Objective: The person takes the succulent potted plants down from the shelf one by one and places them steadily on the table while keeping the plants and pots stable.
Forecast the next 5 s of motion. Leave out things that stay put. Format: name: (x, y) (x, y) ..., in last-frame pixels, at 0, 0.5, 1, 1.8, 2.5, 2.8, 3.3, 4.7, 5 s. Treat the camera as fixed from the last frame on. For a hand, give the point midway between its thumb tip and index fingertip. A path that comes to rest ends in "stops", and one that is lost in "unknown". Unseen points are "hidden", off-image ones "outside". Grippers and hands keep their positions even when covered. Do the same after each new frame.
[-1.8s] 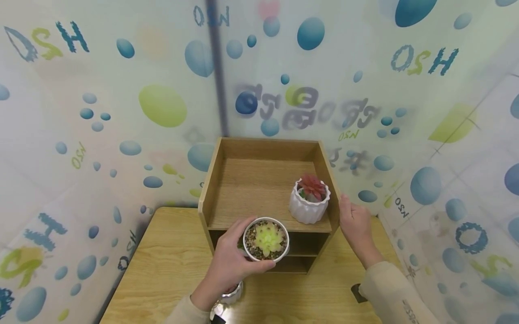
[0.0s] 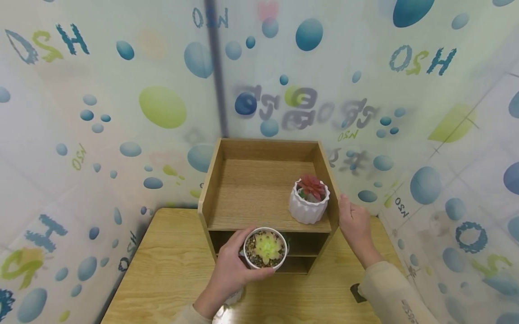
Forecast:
yellow-green succulent in round white pot: (265, 249) (265, 255) (265, 259) (265, 268) (264, 271) (263, 272) (263, 275) (261, 278) (260, 280)
left hand: (263, 249) (263, 254) (263, 261) (263, 268) (260, 271) (260, 271) (259, 274) (259, 279) (258, 280)

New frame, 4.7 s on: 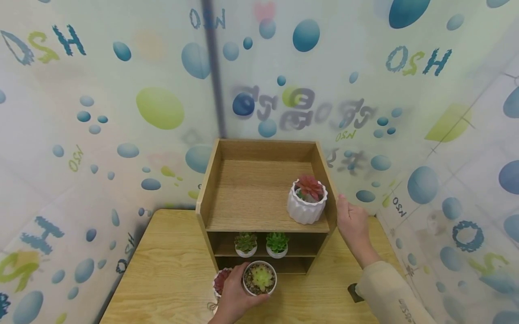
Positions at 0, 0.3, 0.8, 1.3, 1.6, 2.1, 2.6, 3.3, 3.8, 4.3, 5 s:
left hand: (258, 280) (256, 281) (256, 281) (258, 283) (257, 283) (257, 284) (258, 283) (257, 281) (256, 276) (256, 274) (257, 263)

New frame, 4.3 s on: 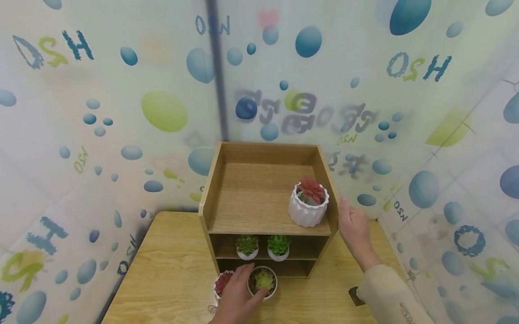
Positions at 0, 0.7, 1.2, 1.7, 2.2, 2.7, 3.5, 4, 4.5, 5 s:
left hand: (257, 277) (258, 266) (250, 243) (240, 218) (226, 195) (211, 185) (205, 185) stops
right hand: (341, 214) (341, 214) (341, 214) (341, 214) (341, 213) (341, 213) (341, 213) (341, 213) (339, 213) (333, 194)

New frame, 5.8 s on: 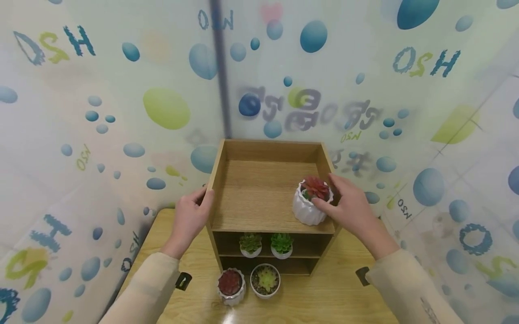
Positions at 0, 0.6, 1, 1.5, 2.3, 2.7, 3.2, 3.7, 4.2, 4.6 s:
red pointed succulent in ribbed white pot: (313, 201) (312, 201) (311, 201) (312, 201) (313, 205) (316, 214) (316, 222) (319, 230) (320, 238) (320, 244)
right hand: (317, 187) (306, 198) (307, 198) (308, 199) (308, 201) (312, 207) (312, 216) (315, 225) (317, 234) (316, 240)

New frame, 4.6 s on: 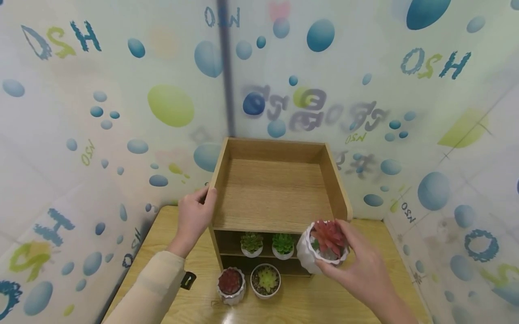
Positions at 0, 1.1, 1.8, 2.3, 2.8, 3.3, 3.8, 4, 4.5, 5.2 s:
red pointed succulent in ribbed white pot: (323, 246) (319, 267) (315, 271) (313, 274) (311, 276) (310, 277) (309, 278) (309, 280) (308, 281) (304, 283)
right hand: (320, 242) (315, 263) (311, 269) (309, 271) (306, 271) (304, 272) (303, 274) (303, 275) (301, 276) (299, 278)

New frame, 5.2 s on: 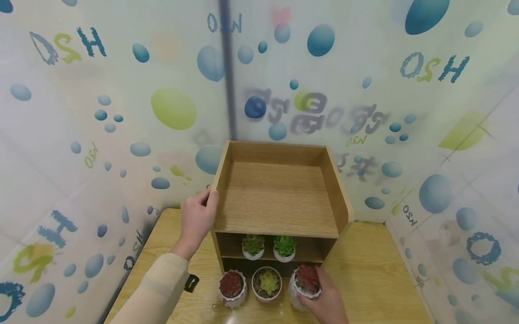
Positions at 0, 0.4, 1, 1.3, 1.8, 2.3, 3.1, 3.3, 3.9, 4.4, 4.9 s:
red pointed succulent in ribbed white pot: (306, 285) (304, 286) (301, 288) (299, 288) stops
right hand: (300, 281) (299, 282) (294, 283) (293, 284) (292, 285) (291, 288) (291, 288) (292, 288) (295, 286) (295, 280) (293, 268)

